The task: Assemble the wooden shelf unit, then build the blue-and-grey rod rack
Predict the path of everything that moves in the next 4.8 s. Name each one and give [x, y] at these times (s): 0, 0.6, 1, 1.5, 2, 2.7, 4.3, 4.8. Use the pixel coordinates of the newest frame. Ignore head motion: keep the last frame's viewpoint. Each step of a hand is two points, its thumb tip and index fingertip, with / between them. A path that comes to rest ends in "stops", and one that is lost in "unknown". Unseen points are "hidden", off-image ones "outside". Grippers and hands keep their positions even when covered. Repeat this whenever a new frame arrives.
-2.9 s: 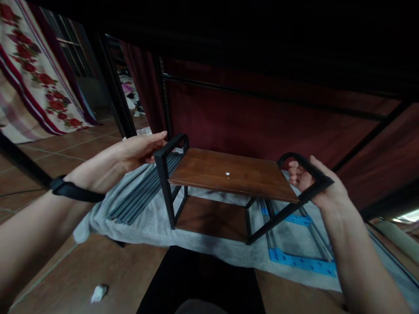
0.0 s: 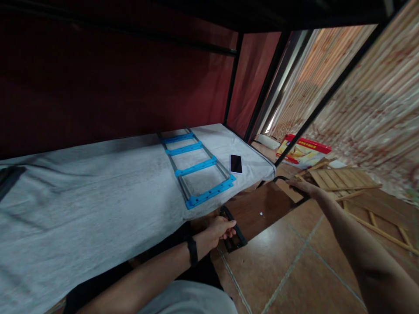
wooden shelf unit with black metal frame: [262, 212] [252, 205] [252, 202] [253, 202] [253, 202] [251, 204] [236, 202] [236, 202]
left hand: [238, 221]/[233, 229] [236, 211]/[233, 219] [237, 210]/[236, 216] [238, 214]/[238, 219] [239, 215]/[235, 219] [236, 215]/[233, 218] [167, 205]/[171, 207] [165, 202]/[169, 202]

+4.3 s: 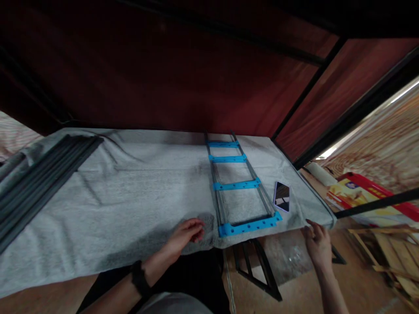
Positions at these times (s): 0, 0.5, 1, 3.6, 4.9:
blue-and-grey ladder-shaped rack frame: [236, 182] [236, 182] [233, 184] [147, 196] [151, 196]
left hand: [203, 226]/[205, 226] [201, 220]/[203, 219] [217, 217]/[217, 213] [81, 252]/[92, 228] [89, 239]/[106, 220]
right hand: [307, 229]/[306, 221] [277, 213]/[277, 213] [264, 210]/[269, 218] [164, 243]/[169, 233] [169, 232]/[177, 218]

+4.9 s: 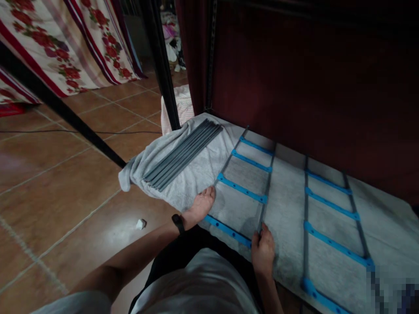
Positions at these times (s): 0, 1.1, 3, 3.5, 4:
left hand: [207, 198]/[215, 190] [207, 194]/[212, 186] [207, 190]/[210, 184] [184, 176]/[185, 169] [184, 173]/[185, 171]
right hand: [256, 234]/[261, 225] [255, 231]/[260, 221] [254, 234]/[252, 226] [258, 230]/[257, 224] [257, 230]/[257, 223]

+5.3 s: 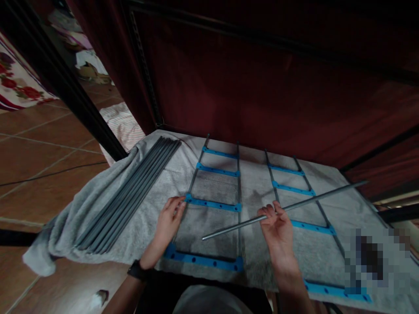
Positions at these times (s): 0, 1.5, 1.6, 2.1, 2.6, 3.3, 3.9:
grey metal rod: [285, 209] [304, 187] [303, 182] [310, 192] [298, 172] [280, 153] [273, 146]
right hand: [275, 207]/[276, 208] [264, 189]/[260, 188] [259, 189]/[256, 188] [281, 184]/[281, 185] [266, 166]/[263, 166] [258, 155]/[255, 154] [252, 151]/[250, 151]

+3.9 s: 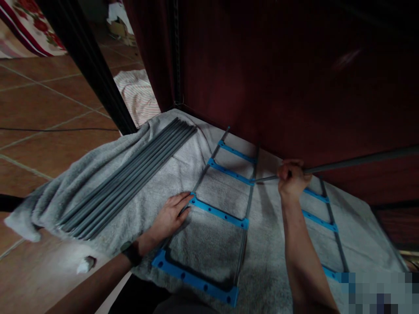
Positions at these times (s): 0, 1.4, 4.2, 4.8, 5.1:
blue-and-grey ladder-shaped rack frame: [219, 213] [219, 212] [218, 220] stops
grey metal rod: [321, 168] [323, 135] [325, 112] [338, 130] [334, 127]
left hand: [189, 210]/[194, 197] [188, 211]/[194, 199] [249, 189]/[252, 186] stops
right hand: [288, 167]/[286, 167] [286, 148]/[283, 156] [267, 183]/[269, 176] [265, 164]/[265, 176] [265, 163]/[265, 175]

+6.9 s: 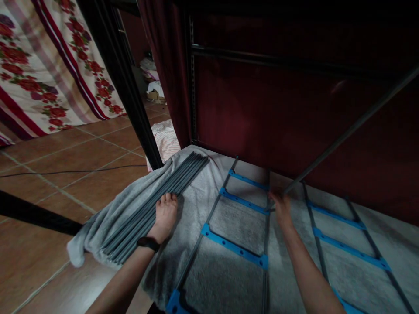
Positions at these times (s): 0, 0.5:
right hand: [271, 193]/[271, 193] [276, 228]/[279, 219]

